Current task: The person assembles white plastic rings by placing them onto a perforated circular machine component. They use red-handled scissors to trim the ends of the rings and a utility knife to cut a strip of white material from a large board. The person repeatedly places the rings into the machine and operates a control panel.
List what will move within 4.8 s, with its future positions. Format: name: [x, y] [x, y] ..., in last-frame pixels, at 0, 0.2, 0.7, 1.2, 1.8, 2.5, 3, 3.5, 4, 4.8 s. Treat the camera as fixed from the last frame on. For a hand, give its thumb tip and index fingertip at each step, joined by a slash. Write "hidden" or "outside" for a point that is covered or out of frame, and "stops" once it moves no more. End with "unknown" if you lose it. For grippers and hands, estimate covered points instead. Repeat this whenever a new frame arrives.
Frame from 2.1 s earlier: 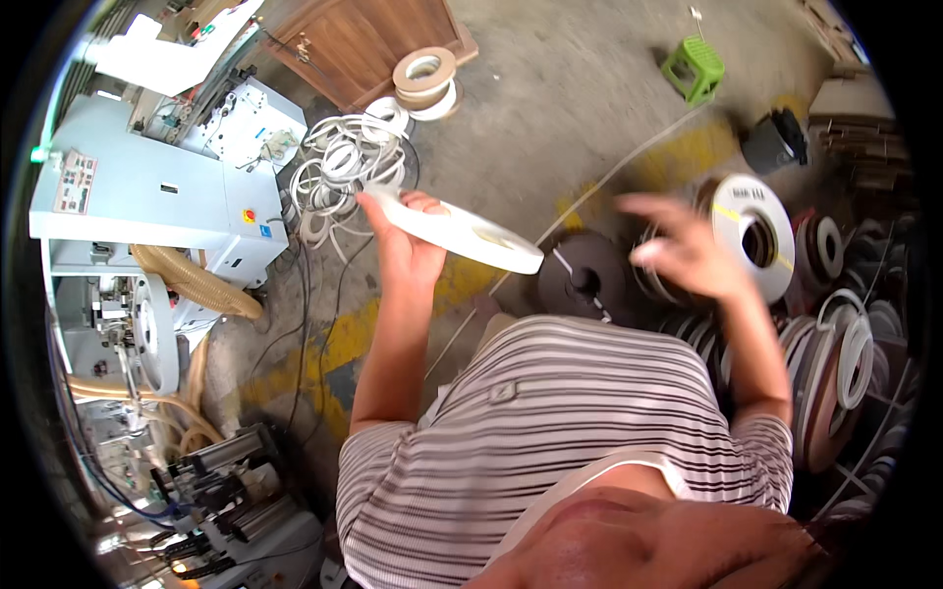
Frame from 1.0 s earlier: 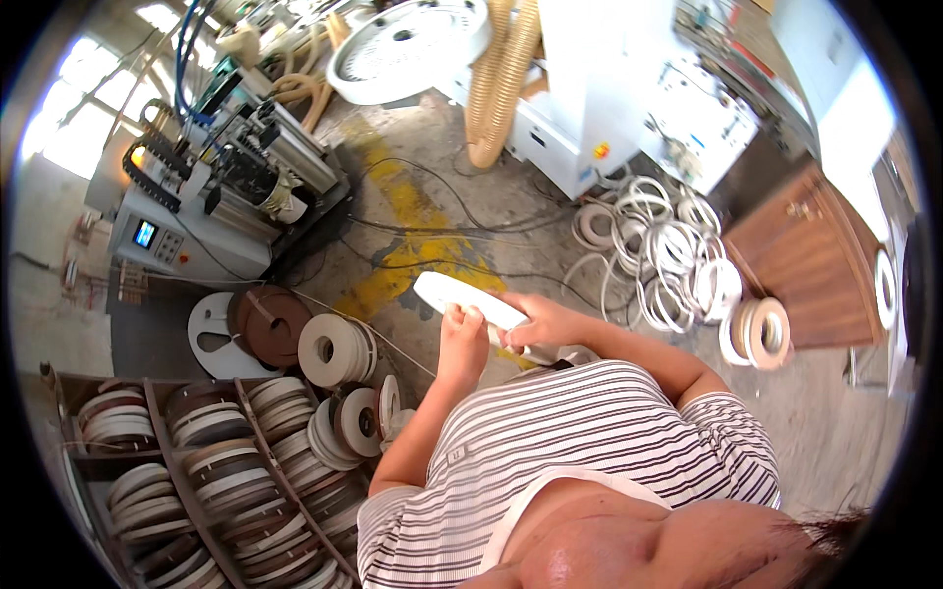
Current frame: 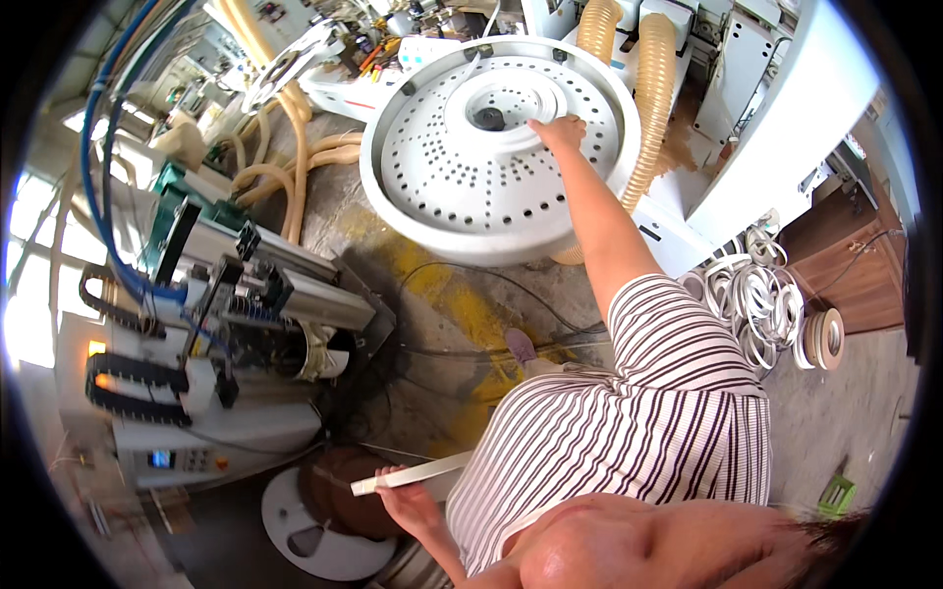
cream edge-banding roll: [413, 473] [361, 451] [289, 286] [283, 158] [341, 69] [477, 98] [497, 119] [499, 107] stops
white edge-banding roll: [507, 107] [503, 115] [499, 121] [468, 135] [497, 134] [477, 78] [400, 13] [312, 24] [273, 82] hidden
left hand: [378, 492]/[379, 469] [326, 449]/[332, 432] [261, 268]/[270, 256] [250, 148]/[271, 136] [275, 73]/[314, 55] [355, 57]/[404, 46] [370, 47]/[423, 39] [314, 28]/[318, 23] [279, 89]/[274, 79] [305, 82]/[304, 70]
right hand: [534, 118]/[565, 116] [549, 111]/[560, 109] [533, 105]/[540, 94] [451, 134]/[435, 123] [457, 158]/[492, 148] [507, 118]/[525, 132] [410, 80]/[427, 64] [324, 59]/[332, 37] [394, 129]/[405, 128] [466, 122]/[467, 129]

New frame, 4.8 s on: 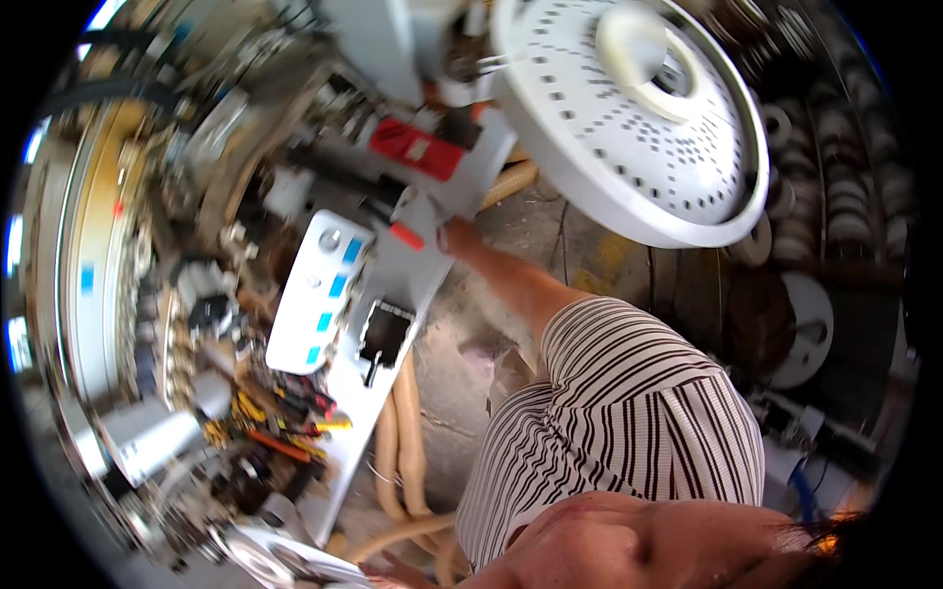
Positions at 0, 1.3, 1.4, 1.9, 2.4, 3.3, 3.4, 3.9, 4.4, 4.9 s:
cream edge-banding roll: [651, 62] [654, 67] [658, 72] [715, 85] [725, 79] [688, 91] [673, 97] [644, 102] [642, 102] [666, 101]
red-handled scissors: [441, 227] [734, 169] [736, 171] [748, 161] [761, 121] [753, 203] [753, 211] [717, 176] [681, 161] [718, 168]
left hand: [381, 544]/[353, 555] [581, 66]/[584, 44] [588, 76]/[587, 61] [699, 77]/[673, 72] [712, 48]/[695, 56] [680, 91]/[674, 105] [652, 104]/[649, 118] [610, 115]/[610, 124] [618, 121]/[618, 135] [635, 77]/[631, 100]
right hand: [437, 235]/[447, 234] [693, 185]/[690, 191] [695, 184]/[691, 188] [733, 173]/[682, 180] [748, 124]/[705, 123] [704, 211]/[721, 204] [709, 221]/[715, 219] [678, 198]/[703, 168] [643, 178]/[663, 160] [685, 190]/[681, 179]

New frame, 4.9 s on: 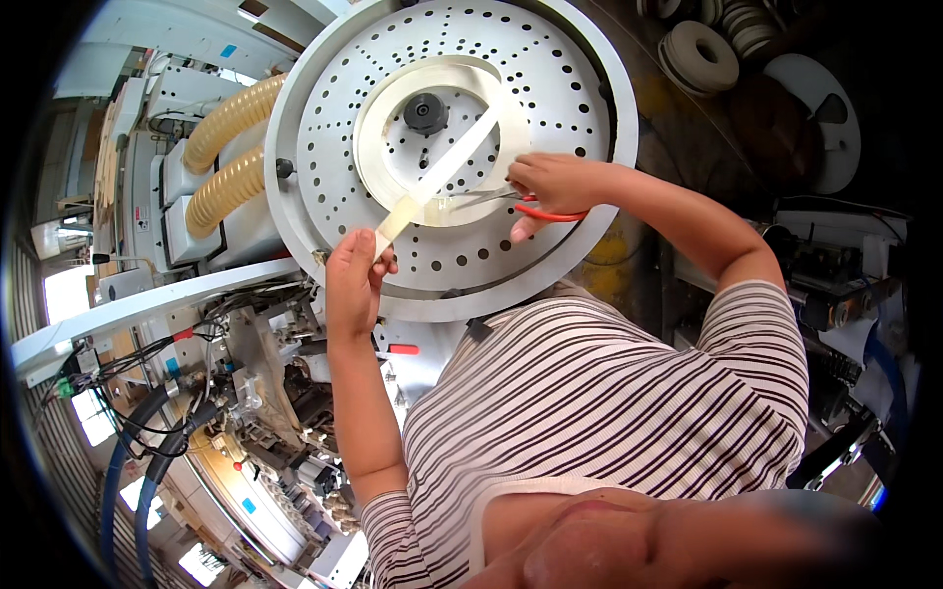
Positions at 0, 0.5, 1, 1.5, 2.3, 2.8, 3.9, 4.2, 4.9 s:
cream edge-banding roll: [441, 141] [442, 145] [436, 151] [437, 149] [466, 155] [449, 152] [421, 123] stops
red-handled scissors: [513, 199] [526, 195] [485, 173] [553, 154] [487, 52] [523, 93] [363, 243] [283, 327] [381, 385]
short cream edge-banding strip: [438, 174] [423, 212] [429, 278] [375, 307] [364, 177] [340, 129] [289, 272] [236, 384] [326, 412]
left hand: [364, 228]/[385, 241] [357, 288]/[375, 301] [350, 343]/[367, 360] [311, 360]/[326, 367] [402, 227]/[408, 219] [363, 162]/[366, 161] [373, 261]/[359, 268] [291, 342]/[288, 356] [377, 385]/[377, 396]
right hand: [511, 237]/[522, 191] [513, 205]/[530, 227] [496, 163]/[502, 213] [535, 140]/[568, 179] [484, 58]/[503, 53] [517, 112]/[534, 120] [447, 210]/[419, 179] [448, 224]/[419, 184] [441, 220]/[413, 229]

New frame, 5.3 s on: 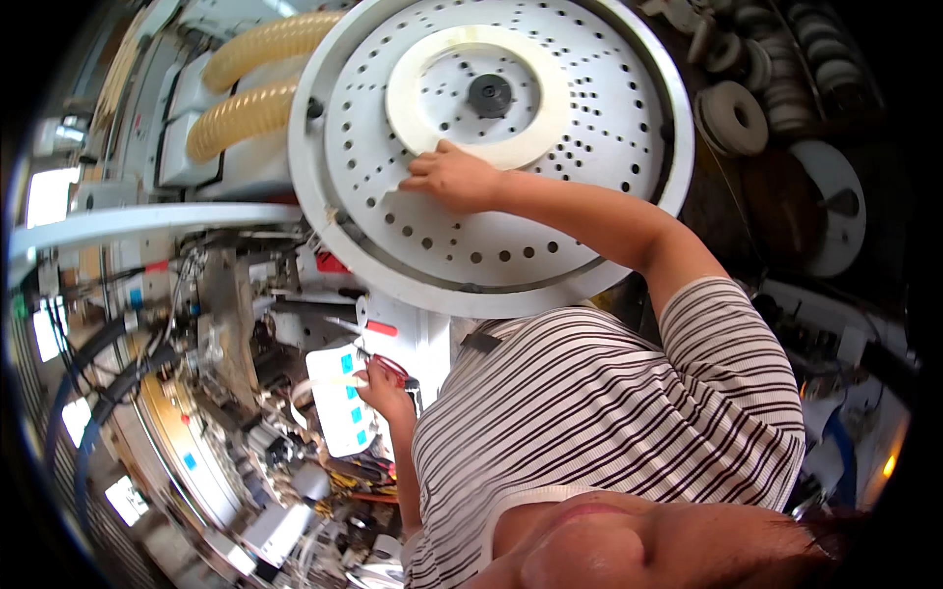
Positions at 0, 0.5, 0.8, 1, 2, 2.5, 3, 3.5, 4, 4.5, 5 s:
cream edge-banding roll: [477, 97] [468, 95] [465, 92] [467, 90] [481, 77] [496, 66] [486, 74] [449, 110] [450, 101] stops
red-handled scissors: [382, 365] [339, 298] [340, 291] [341, 287] [344, 263] stops
short cream edge-banding strip: [317, 384] [257, 322] [267, 263] [276, 262] [269, 213] [277, 210] [276, 208] [235, 343] [237, 487] [248, 477] [254, 481]
left hand: [371, 359]/[370, 375] [321, 292]/[321, 310] [330, 252]/[324, 268] [331, 247]/[320, 262] [333, 236]/[324, 252] [324, 232]/[333, 221] [328, 233]/[332, 229] [294, 341]/[297, 360] [252, 452]/[268, 448] stops
right hand: [442, 191]/[411, 188] [393, 190]/[382, 191] [378, 212]/[361, 215] [400, 198]/[376, 202] [387, 180]/[366, 195] [387, 170]/[371, 186] [381, 193]/[367, 189] [324, 285]/[308, 287] [258, 265]/[254, 270] [240, 289]/[234, 287] [238, 284]/[235, 281]

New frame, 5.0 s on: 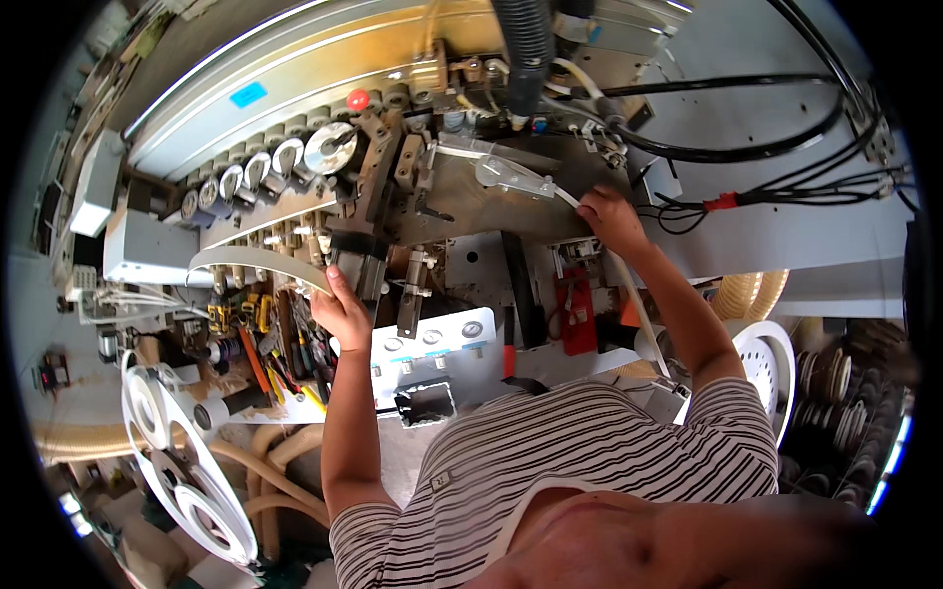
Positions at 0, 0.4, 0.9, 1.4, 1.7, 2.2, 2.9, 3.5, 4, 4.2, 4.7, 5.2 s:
short cream edge-banding strip: [261, 259] [265, 268] [279, 299] [269, 275] [472, 409] [730, 507] [742, 526] [726, 552] [729, 561] [737, 558] [742, 532] [776, 492]
left hand: [331, 267]/[344, 281] [346, 271]/[353, 270] [354, 283]/[362, 287] [354, 265]/[340, 258] [362, 279]/[358, 276] [689, 529]/[675, 523] [723, 536]/[715, 532] [712, 560]/[709, 555] [705, 572]/[703, 567] [706, 572]/[703, 567] [727, 543]/[724, 538] [759, 504]/[752, 498]
right hand: [579, 208]/[583, 204] [575, 194]/[581, 190] [593, 190]/[599, 189] [567, 215]/[575, 200] [581, 477]/[591, 455] [671, 577]/[667, 573] [629, 588]/[621, 584] outside outside outside [651, 587]/[652, 583] [780, 498]/[778, 496]

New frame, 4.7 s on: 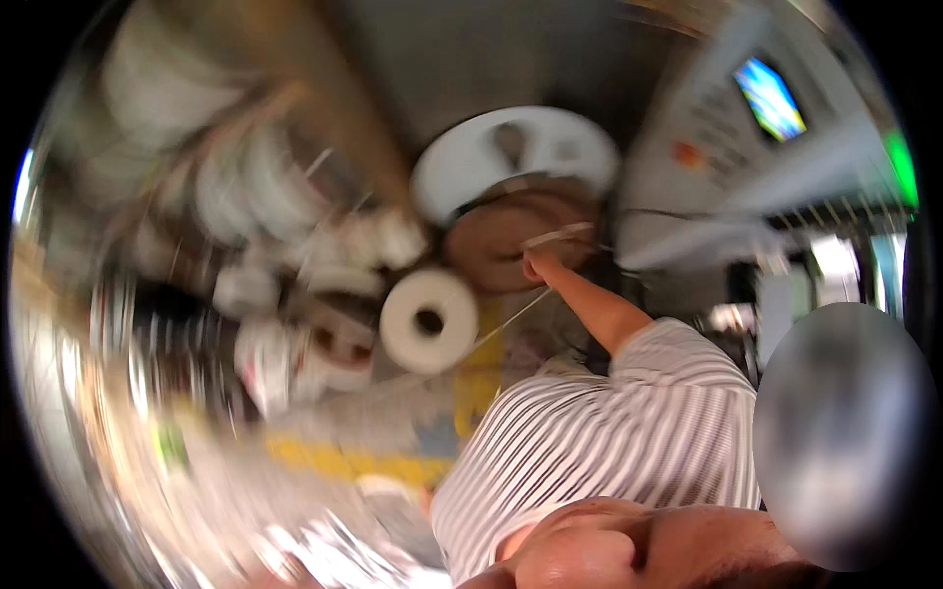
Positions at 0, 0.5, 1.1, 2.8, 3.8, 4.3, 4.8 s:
short cream edge-banding strip: [386, 486] [325, 523] [232, 526] [167, 536] [185, 563] [206, 570] [225, 579]
left hand: [406, 444]/[410, 441] [378, 542]/[386, 534] [267, 549]/[274, 543] [174, 534]/[177, 530] [184, 554]/[186, 553] [203, 566]/[204, 566] [219, 576]/[224, 576]
right hand: [529, 250]/[525, 261] [318, 528]/[322, 527] [234, 536]/[235, 534] [162, 538]/[164, 537] [182, 564]/[183, 564] [203, 573]/[207, 574] [219, 578]/[222, 583]

